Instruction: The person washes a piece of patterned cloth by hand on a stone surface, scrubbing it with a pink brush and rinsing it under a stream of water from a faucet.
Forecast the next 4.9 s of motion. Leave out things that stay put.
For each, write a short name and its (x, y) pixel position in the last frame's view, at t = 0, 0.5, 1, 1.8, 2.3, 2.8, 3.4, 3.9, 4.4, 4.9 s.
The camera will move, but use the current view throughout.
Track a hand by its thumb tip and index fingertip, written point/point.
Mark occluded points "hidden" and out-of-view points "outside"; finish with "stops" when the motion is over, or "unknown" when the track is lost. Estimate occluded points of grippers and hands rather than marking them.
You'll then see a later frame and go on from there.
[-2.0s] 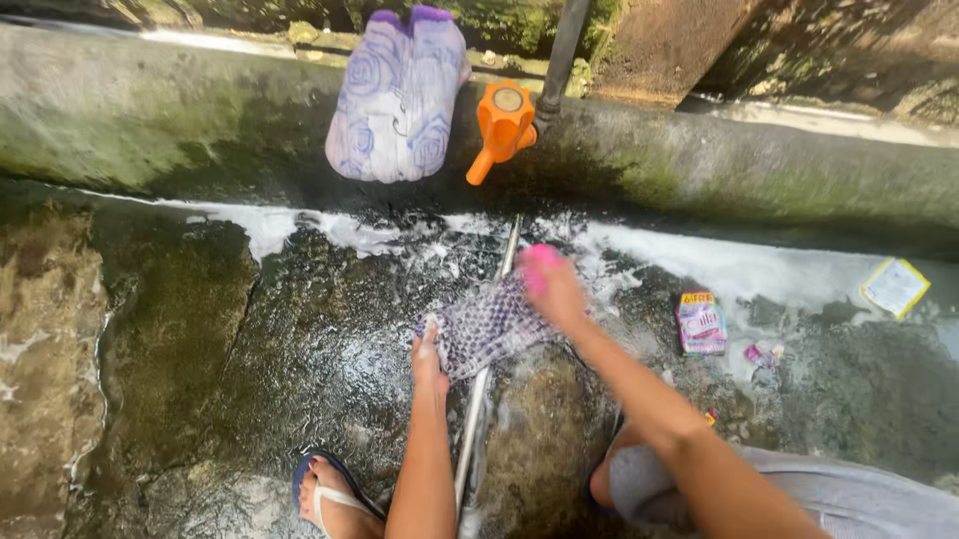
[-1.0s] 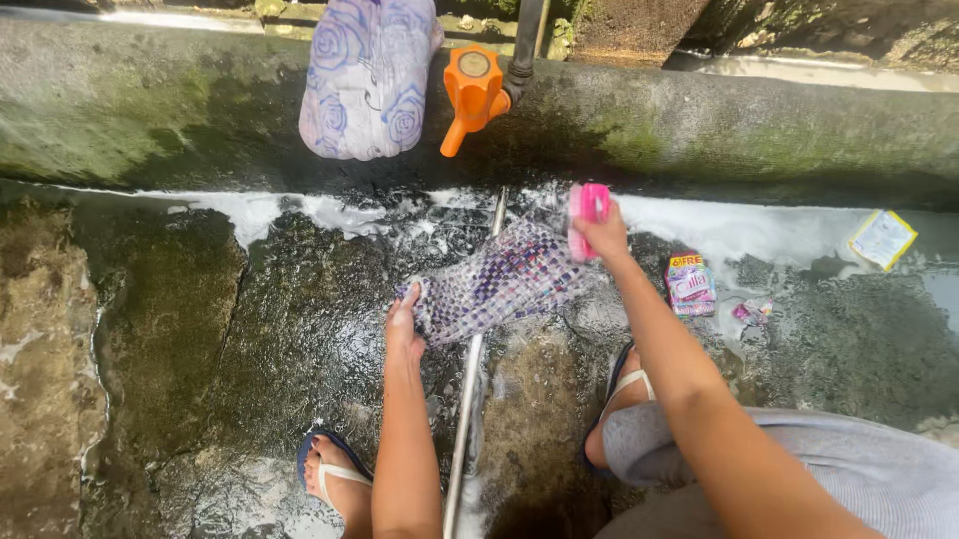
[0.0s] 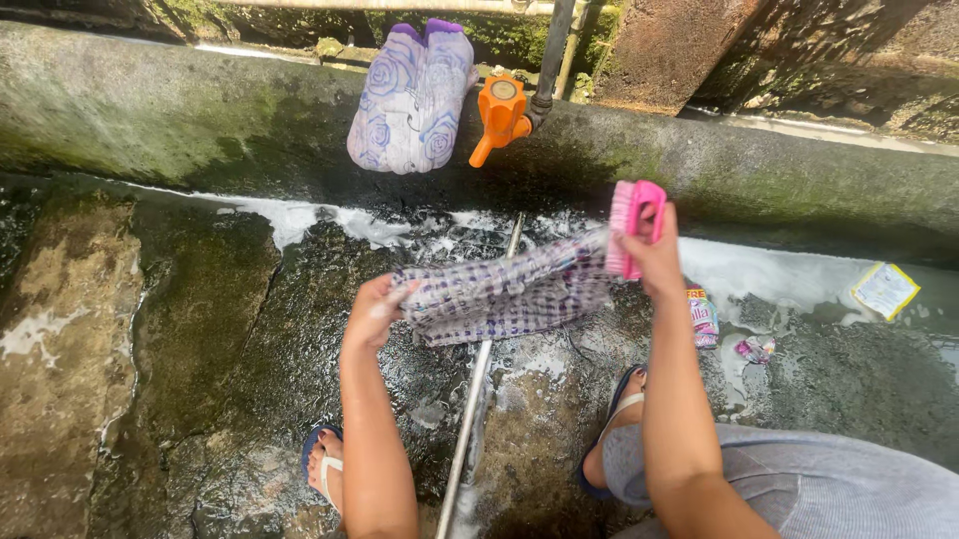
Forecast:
purple and white woven cloth: (506, 290) (526, 285) (527, 277) (509, 284) (506, 285) (513, 297) (492, 293) (504, 283) (493, 280) (496, 287)
pink scrub brush: (634, 229) (488, 278) (456, 292) (594, 236) (584, 265) (654, 205) (535, 253) (575, 247) (555, 242) (582, 283)
left hand: (416, 284)/(418, 282) (454, 301)/(461, 298) (443, 293)/(453, 286) (429, 276)/(439, 272) (453, 299)/(454, 292) (404, 276)/(420, 277) (420, 279)/(430, 272) (423, 274)/(431, 268) (409, 269)/(416, 262) (445, 303)/(429, 297)
right hand: (619, 237)/(642, 216) (491, 300)/(491, 262) (475, 298)/(467, 272) (590, 237)/(597, 201) (576, 264)/(585, 247) (647, 213)/(651, 183) (532, 278)/(519, 252) (549, 260)/(554, 251) (546, 247)/(563, 234) (571, 276)/(592, 260)

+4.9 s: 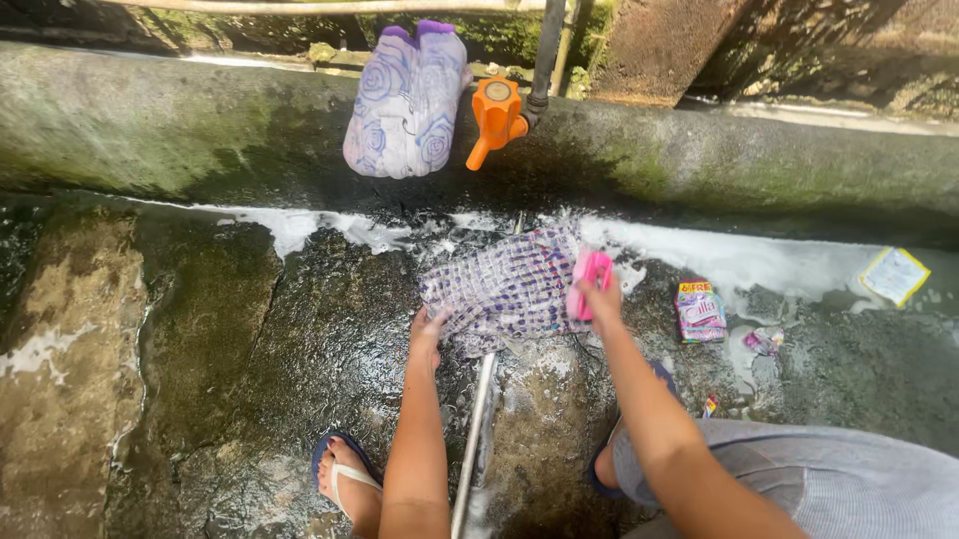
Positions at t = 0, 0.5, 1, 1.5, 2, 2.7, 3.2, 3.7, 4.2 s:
pink scrub brush: (589, 283) (596, 268) (601, 220) (533, 222) (580, 214) (572, 284) (628, 259) (640, 241) (594, 216)
left hand: (452, 305)/(436, 300) (450, 299)/(442, 294) (445, 282)/(447, 279) (422, 286)/(421, 278) (415, 284)/(409, 280) (441, 307)/(457, 274) (436, 285)/(424, 281) (450, 303)/(451, 300) (435, 304)/(426, 302)
right hand: (577, 277)/(598, 260) (589, 263)/(600, 251) (585, 229)/(613, 215) (530, 234)/(546, 231) (577, 239)/(595, 230) (558, 285)/(563, 270) (619, 250)/(617, 231) (617, 243)/(641, 235) (581, 251)/(593, 224)

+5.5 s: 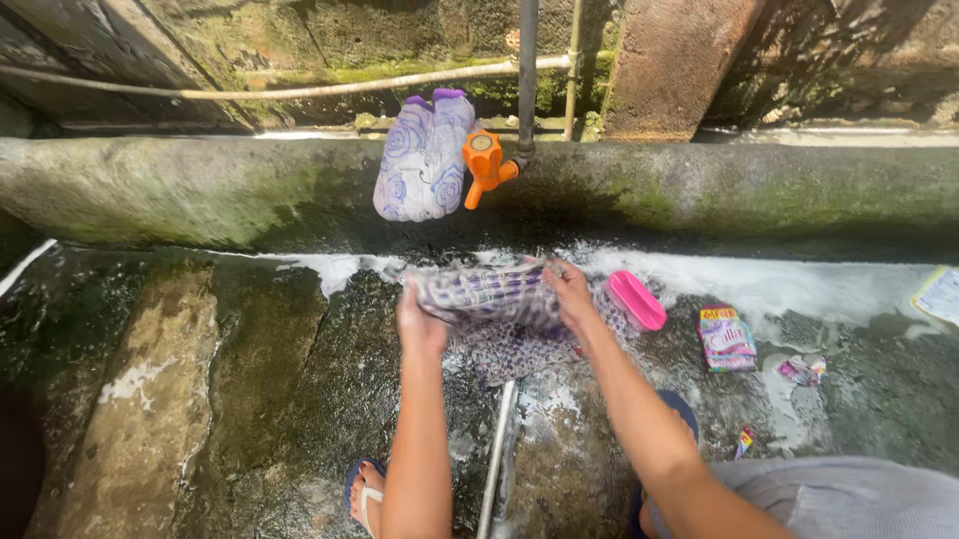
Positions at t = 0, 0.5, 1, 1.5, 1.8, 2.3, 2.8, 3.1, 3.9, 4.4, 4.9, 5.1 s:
purple and white woven cloth: (494, 310) (524, 330) (498, 324) (517, 352) (503, 366) (469, 327) (481, 347) (478, 327) (451, 318) (473, 324) (497, 311) (521, 339)
left hand: (418, 275)/(438, 273) (519, 311)/(525, 320) (439, 308)/(461, 303) (505, 332)/(503, 328) (508, 326)/(504, 321) (447, 304)/(457, 305) (478, 309)/(487, 309) (445, 287)/(471, 288) (406, 288)/(421, 272) (433, 295)/(457, 282) (444, 325)/(447, 323) (468, 373)/(468, 370)
right hand: (533, 274)/(530, 271) (524, 265)/(528, 276) (515, 303)/(512, 285) (521, 282)/(526, 287) (468, 310)/(475, 295) (468, 349)/(469, 326) (485, 311)/(486, 309) (519, 292)/(531, 264) (489, 321)/(484, 309) (512, 286)/(501, 281) (563, 284)/(564, 285) (555, 315)/(571, 308)

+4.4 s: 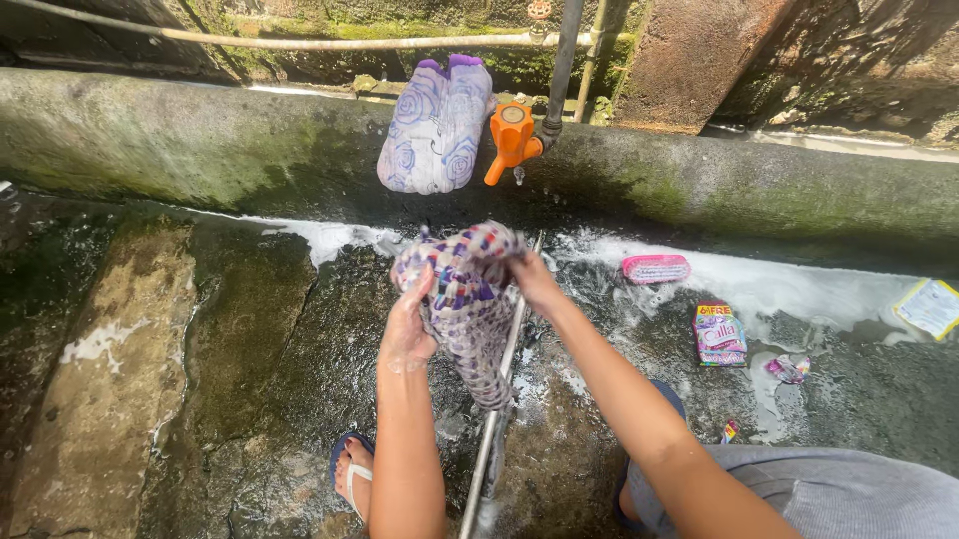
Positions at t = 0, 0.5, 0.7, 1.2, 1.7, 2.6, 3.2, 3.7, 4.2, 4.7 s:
purple and white woven cloth: (466, 299) (489, 286) (510, 315) (498, 309) (491, 309) (503, 310) (506, 311) (480, 324) (488, 302) (467, 271)
pink scrub brush: (655, 269) (655, 269) (655, 269) (637, 264) (638, 254) (642, 252) (487, 277) (553, 266) (618, 250) (645, 253)
left hand: (432, 268)/(455, 255) (434, 299)/(436, 297) (454, 348)/(453, 346) (436, 347)/(440, 344) (421, 331)/(419, 327) (423, 344)/(424, 342) (432, 328)/(434, 336) (403, 328)/(417, 322) (392, 313)/(398, 313) (438, 231)/(448, 225)
right hand: (504, 262)/(493, 256) (560, 261)/(560, 262) (547, 292)/(562, 286) (632, 291)/(641, 245) (559, 275)/(580, 257) (633, 270)/(653, 235) (483, 297)/(479, 285) (551, 286)/(561, 257) (610, 272)/(634, 237) (501, 128)/(518, 87)

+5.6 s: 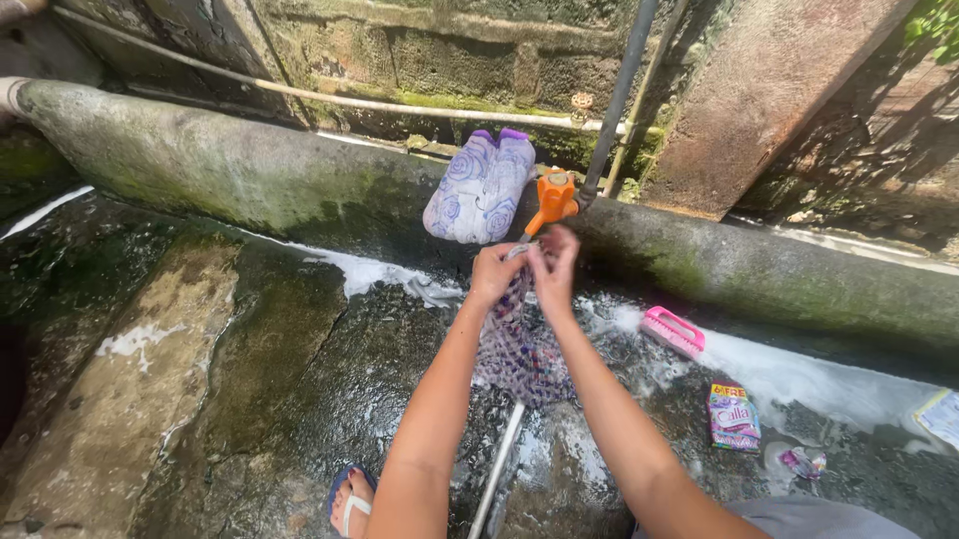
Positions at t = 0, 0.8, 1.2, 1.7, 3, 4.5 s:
purple and white woven cloth: (518, 332) (520, 328) (514, 318) (517, 341) (512, 329) (510, 312)
left hand: (528, 254)/(527, 247) (494, 242)/(501, 253) (506, 255)/(502, 265) (488, 276)/(502, 281) (508, 266)/(508, 259) (497, 265)/(511, 280)
right hand: (534, 251)/(554, 232) (511, 244)/(517, 242) (525, 243)/(513, 253) (501, 256)/(503, 261) (507, 263)/(508, 256) (520, 239)/(519, 253)

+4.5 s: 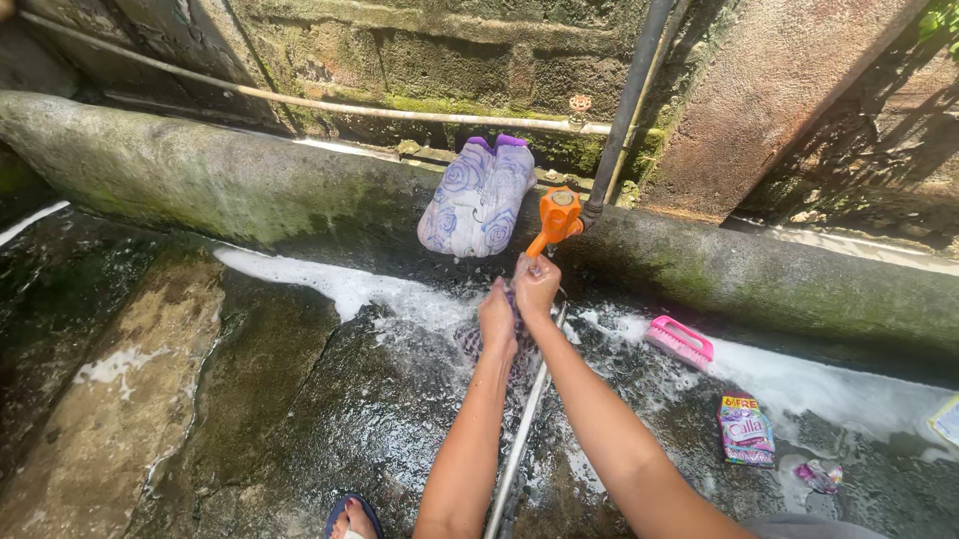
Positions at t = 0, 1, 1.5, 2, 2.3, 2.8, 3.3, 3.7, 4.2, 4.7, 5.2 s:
purple and white woven cloth: (514, 332) (505, 348) (519, 314) (499, 317) (513, 327) (512, 329) (508, 311) (516, 325) (514, 318) (497, 284) (519, 303)
left hand: (498, 282)/(514, 298) (479, 281)/(494, 292) (529, 315)/(516, 287) (472, 283)/(475, 280) (488, 285)/(499, 287) (525, 271)/(509, 271) (488, 286)/(488, 295) (523, 258)/(521, 261) (516, 279)/(510, 262) (517, 322)/(492, 281) (448, 308)/(468, 290)
right hand: (522, 255)/(521, 270) (479, 305)/(492, 305) (501, 258)/(505, 278) (498, 296)/(505, 278) (514, 283)/(520, 273) (506, 306)/(507, 279) (509, 267)/(517, 259) (506, 319)/(512, 251) (499, 290)/(510, 270) (469, 250)/(489, 227) (581, 269)/(588, 261)

